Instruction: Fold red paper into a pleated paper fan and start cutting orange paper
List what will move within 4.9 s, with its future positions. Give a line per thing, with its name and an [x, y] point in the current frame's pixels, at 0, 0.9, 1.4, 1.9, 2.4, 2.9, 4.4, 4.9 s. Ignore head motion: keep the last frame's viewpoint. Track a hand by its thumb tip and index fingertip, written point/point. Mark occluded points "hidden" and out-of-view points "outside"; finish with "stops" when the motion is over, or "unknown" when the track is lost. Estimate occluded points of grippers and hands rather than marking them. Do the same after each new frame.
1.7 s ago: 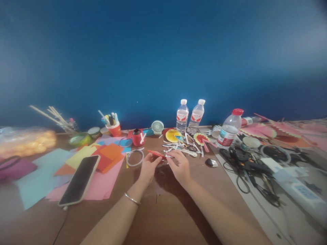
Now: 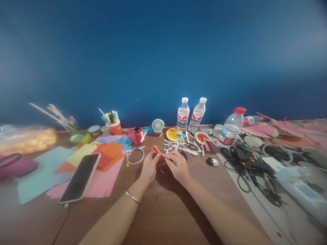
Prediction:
red pleated paper fan: [158, 152] [159, 153] [158, 151] [154, 150] [160, 153] [161, 155] [161, 159] [162, 159]
right hand: [167, 159]/[162, 155] [164, 163]/[167, 161] [163, 164]/[160, 158] [168, 161]/[165, 150] [167, 156]/[165, 156] [169, 158]/[167, 159] stops

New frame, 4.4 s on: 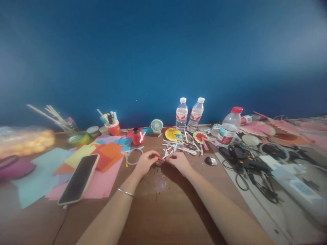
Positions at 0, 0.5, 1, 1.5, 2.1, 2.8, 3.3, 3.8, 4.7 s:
red pleated paper fan: [160, 159] [161, 159] [162, 159] [164, 159] [164, 159] [161, 155] [163, 155] [164, 151] [161, 153]
left hand: [159, 158]/[159, 157] [159, 159]/[159, 157] [159, 158]/[159, 157] [160, 159]/[160, 158] [159, 159]/[156, 159] [164, 156]/[163, 155] [160, 153]/[159, 154] [152, 148]/[154, 151] [157, 152]/[155, 152]
right hand: [167, 160]/[166, 161] [168, 160]/[166, 161] [168, 160]/[167, 160] [169, 158]/[170, 159] [169, 158]/[171, 160] [167, 156]/[166, 157] [166, 156]/[166, 157] [167, 154]/[168, 156] [167, 155]/[164, 154]

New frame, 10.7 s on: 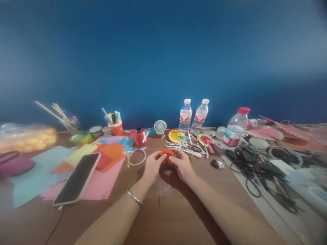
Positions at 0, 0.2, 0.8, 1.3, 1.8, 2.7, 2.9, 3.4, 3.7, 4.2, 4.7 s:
right hand: [169, 157]/[170, 150] [166, 161]/[169, 150] [166, 163]/[169, 145] [166, 164]/[167, 149] [168, 162]/[167, 154] [169, 159]/[166, 156] [169, 158]/[167, 157] [171, 156]/[169, 159] [172, 156]/[169, 157] [167, 166]/[168, 148] [170, 154]/[169, 153]

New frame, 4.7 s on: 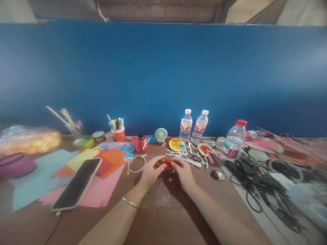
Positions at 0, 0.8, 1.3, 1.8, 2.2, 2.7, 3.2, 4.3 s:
left hand: [165, 165]/[166, 157] [160, 159]/[156, 157] [163, 162]/[160, 161] [166, 165]/[167, 162] [166, 164]/[164, 163] [167, 164]/[166, 162] [165, 162]/[164, 160] [161, 160]/[159, 157]

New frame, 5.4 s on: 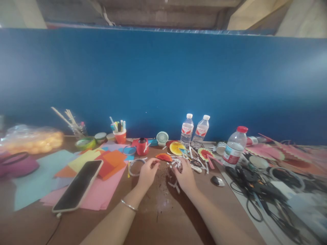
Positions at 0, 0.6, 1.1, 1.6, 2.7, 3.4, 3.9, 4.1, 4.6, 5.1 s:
orange paper square: [114, 159] [114, 159] [117, 162] [120, 160] [162, 193] [169, 201] [169, 202] [169, 203] stops
left hand: [159, 164]/[160, 162] [151, 160]/[152, 158] [122, 151]/[118, 149] [123, 151]/[125, 147] [154, 185]/[156, 178] [162, 193]/[164, 185] [163, 194]/[164, 187] stops
right hand: [175, 167]/[176, 158] [177, 169]/[173, 167] [177, 169]/[172, 168] [176, 168]/[172, 168] [195, 168]/[189, 153] [209, 159]/[209, 161] [210, 170]/[210, 175] [209, 167]/[212, 172] [209, 164]/[210, 158] [211, 163]/[211, 165]

